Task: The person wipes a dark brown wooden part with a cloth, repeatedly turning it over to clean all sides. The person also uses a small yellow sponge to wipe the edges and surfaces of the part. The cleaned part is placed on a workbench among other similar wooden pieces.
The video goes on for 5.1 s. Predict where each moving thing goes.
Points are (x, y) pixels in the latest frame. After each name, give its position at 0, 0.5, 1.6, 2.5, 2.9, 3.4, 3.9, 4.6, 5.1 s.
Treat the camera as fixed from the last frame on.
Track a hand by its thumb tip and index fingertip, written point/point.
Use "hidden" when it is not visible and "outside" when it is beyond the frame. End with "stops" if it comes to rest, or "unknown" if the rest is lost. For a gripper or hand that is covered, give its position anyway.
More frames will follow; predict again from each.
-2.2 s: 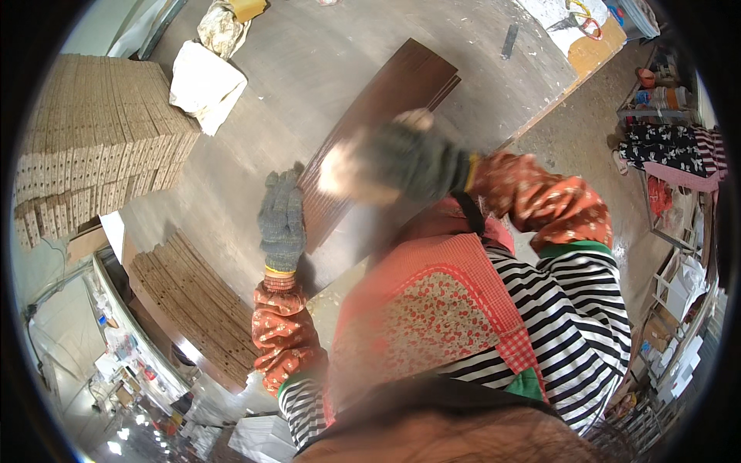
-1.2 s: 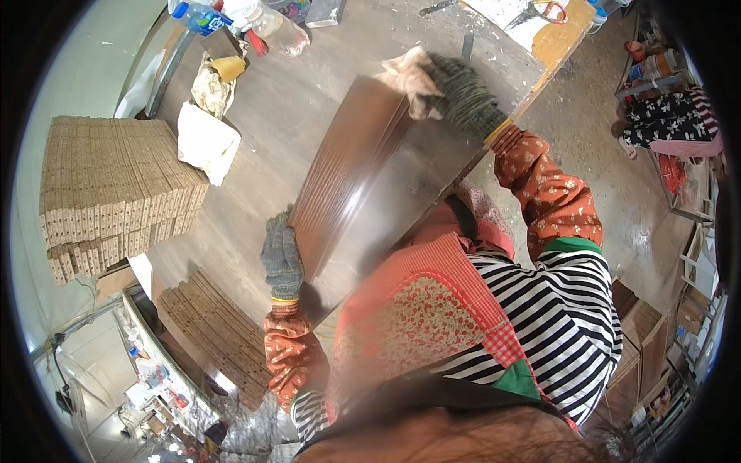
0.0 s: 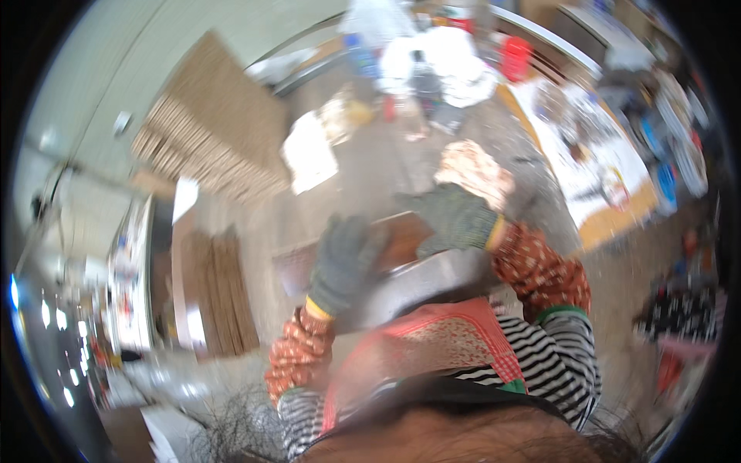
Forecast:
dark brown wooden board: (376, 245) (332, 226) (308, 213) (469, 245) (471, 263) (475, 263) (490, 252) (489, 254) (514, 241)
flat metal scraper blade: (528, 206) (528, 206) hidden (596, 132) (594, 128) (592, 127) (590, 128) (619, 115) (531, 211)
left hand: (377, 264)/(381, 230) (361, 252)/(385, 221) (377, 234)/(305, 217) (481, 253)/(444, 219) (485, 265)/(450, 233) (498, 266)/(458, 235) (508, 254)/(473, 223) (509, 260)/(466, 228) (534, 266)/(492, 209)
right hand: (421, 243)/(413, 193) (418, 243)/(420, 213) (478, 218)/(468, 200) (595, 131)/(602, 127) (592, 135)/(598, 125) (593, 134)/(595, 126) (589, 129)/(597, 129) (620, 116)/(619, 115) (565, 189)/(553, 187)

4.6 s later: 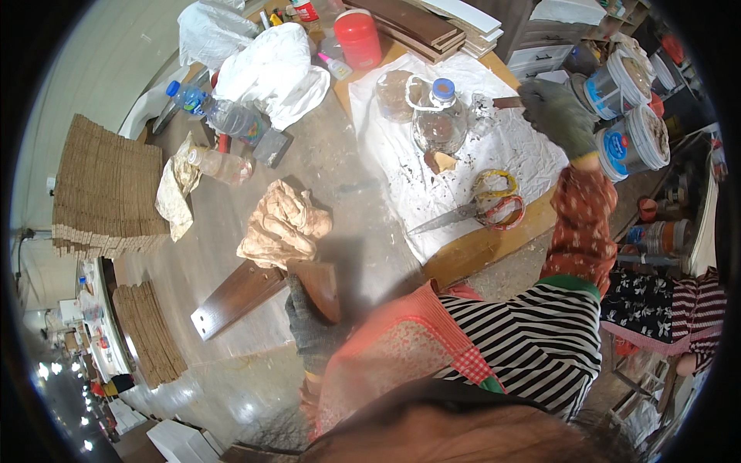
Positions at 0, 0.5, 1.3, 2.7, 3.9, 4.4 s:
flat metal scraper blade: (508, 103) (355, 252) (352, 251) (344, 247) (348, 240) (353, 240)
left hand: (344, 299)/(292, 273) (357, 316)/(288, 273) (344, 318)/(285, 278) (344, 317)/(280, 282) stops
right hand: (518, 98)/(520, 95) (382, 238)/(372, 231) (385, 253)/(364, 239) (372, 252)/(346, 252) (375, 243)/(340, 241) (384, 239)/(356, 238)

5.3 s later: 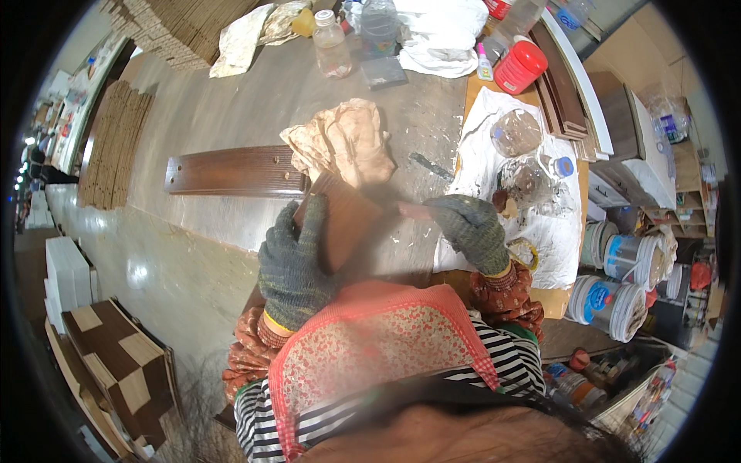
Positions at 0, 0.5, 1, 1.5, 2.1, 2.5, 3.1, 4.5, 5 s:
dark brown wooden board: (332, 231) (332, 235) (266, 232) (273, 231) (270, 230) (253, 224) (254, 227) (255, 223) (258, 231)
flat metal scraper blade: (418, 212) (400, 217) (364, 213) (337, 202) (340, 198) (325, 193) (319, 201) (319, 194) (318, 190)
left hand: (328, 263)/(315, 195) (323, 266)/(310, 197) (292, 248)/(259, 184) (289, 246)/(264, 182) (288, 246)/(264, 183) (273, 235)/(261, 174) (273, 233)/(262, 176) (257, 254)/(259, 172) (259, 265)/(270, 183)
right hand: (439, 226)/(425, 206) (430, 227)/(415, 210) (384, 226)/(368, 212) (352, 212)/(341, 204) (361, 207)/(347, 201) (337, 209)/(331, 196) (331, 214)/(319, 196) (344, 210)/(331, 188) (334, 212)/(341, 188)

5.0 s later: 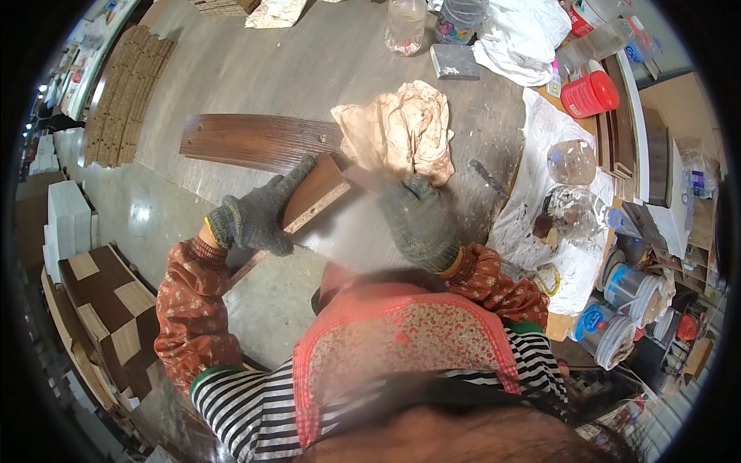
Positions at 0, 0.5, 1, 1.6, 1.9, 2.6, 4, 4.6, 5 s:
dark brown wooden board: (287, 213) (294, 244) (304, 254) (323, 244) (322, 240) (317, 253) (366, 236) (394, 239) (396, 243)
small yellow sponge: (551, 237) (551, 237) (551, 237) (551, 237) (551, 237) (551, 237) (522, 224) (468, 241) (474, 244)
flat metal scraper blade: (364, 178) (368, 203) (374, 211) (402, 228) (401, 227) (411, 220) hidden hidden hidden
left hand: (285, 251)/(307, 159) (297, 286)/(320, 190) (304, 304)/(325, 212) (312, 280)/(319, 190) (314, 267)/(315, 187) (318, 278)/(315, 187) (368, 269)/(353, 181) (371, 267)/(393, 187) (383, 273)/(391, 190)
right hand: (378, 207)/(389, 180) (378, 249)/(379, 203) (394, 237)/(389, 206) (416, 262)/(410, 233) (414, 261)/(412, 232) (444, 249)/(436, 231) (509, 233)/(529, 220) (453, 256)/(463, 228) (461, 261)/(476, 231)

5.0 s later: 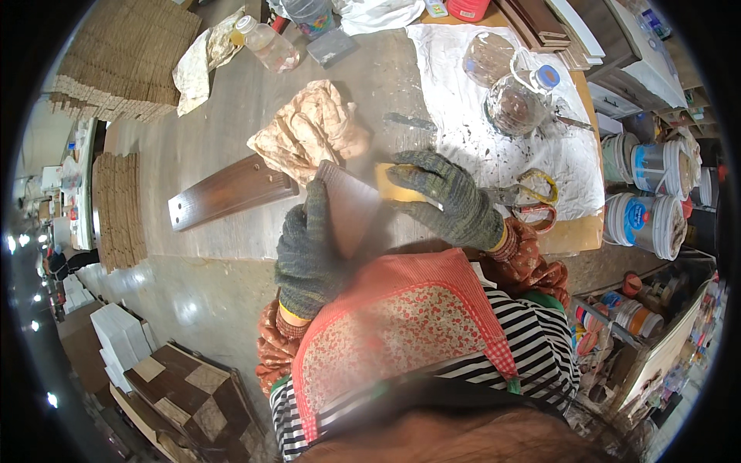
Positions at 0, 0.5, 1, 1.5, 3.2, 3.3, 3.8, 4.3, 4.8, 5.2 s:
dark brown wooden board: (344, 220) (280, 265) (275, 304) (288, 318) (187, 269) (181, 266) (161, 265) (142, 253) (149, 256) (161, 247)
stained beige cloth: (308, 132) (308, 132) (308, 132) (303, 138) (201, 240) (194, 246) (200, 232) (162, 199) (162, 194) (204, 165)
small yellow sponge: (398, 183) (429, 147) (481, 158) stops
left hand: (354, 253)/(309, 178) (313, 294)/(254, 224) (297, 309)/(241, 280) (312, 320)/(251, 294) (205, 289)/(159, 250) (203, 280)/(157, 244) (178, 251)/(151, 221) (154, 241)/(139, 216) (164, 251)/(147, 231) (182, 244)/(154, 222)
right hand: (408, 207)/(397, 172) (426, 178)/(423, 137) (397, 190)/(394, 167) (334, 162)/(328, 123) (187, 251)/(169, 222) (196, 265)/(166, 249) (197, 226)/(169, 220) (150, 181)/(126, 176) (147, 188)/(128, 182) (208, 161)/(197, 133)

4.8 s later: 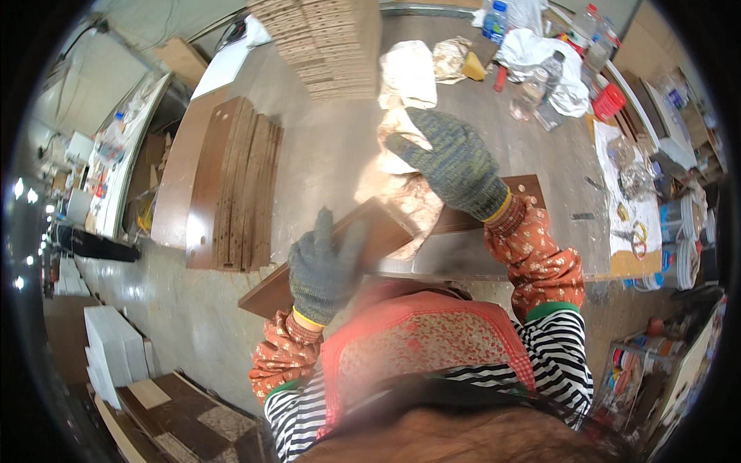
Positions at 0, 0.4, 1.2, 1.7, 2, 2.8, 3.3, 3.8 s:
dark brown wooden board: (326, 259) (378, 249) (481, 236) (509, 233) (489, 234) (437, 207) (434, 206) (437, 199)
stained beige cloth: (399, 179) (421, 172) (415, 160) stops
small yellow sponge: (622, 212) (622, 212) (620, 202) (612, 209) (605, 208) (589, 173) (521, 178) (349, 240)
left hand: (349, 259)/(355, 220) (393, 253)/(404, 207) (478, 244)/(522, 208) (521, 249)/(558, 219) (528, 248)/(558, 223) (480, 213)/(476, 158) (414, 250)/(395, 236) (416, 269)/(407, 243)
right hand: (412, 159)/(388, 135) (458, 168)/(456, 134) (610, 198)/(613, 191) (590, 224)/(590, 206) (591, 220)/(592, 205) (584, 178)/(583, 159) (523, 186)/(519, 167) (372, 243)/(352, 238)

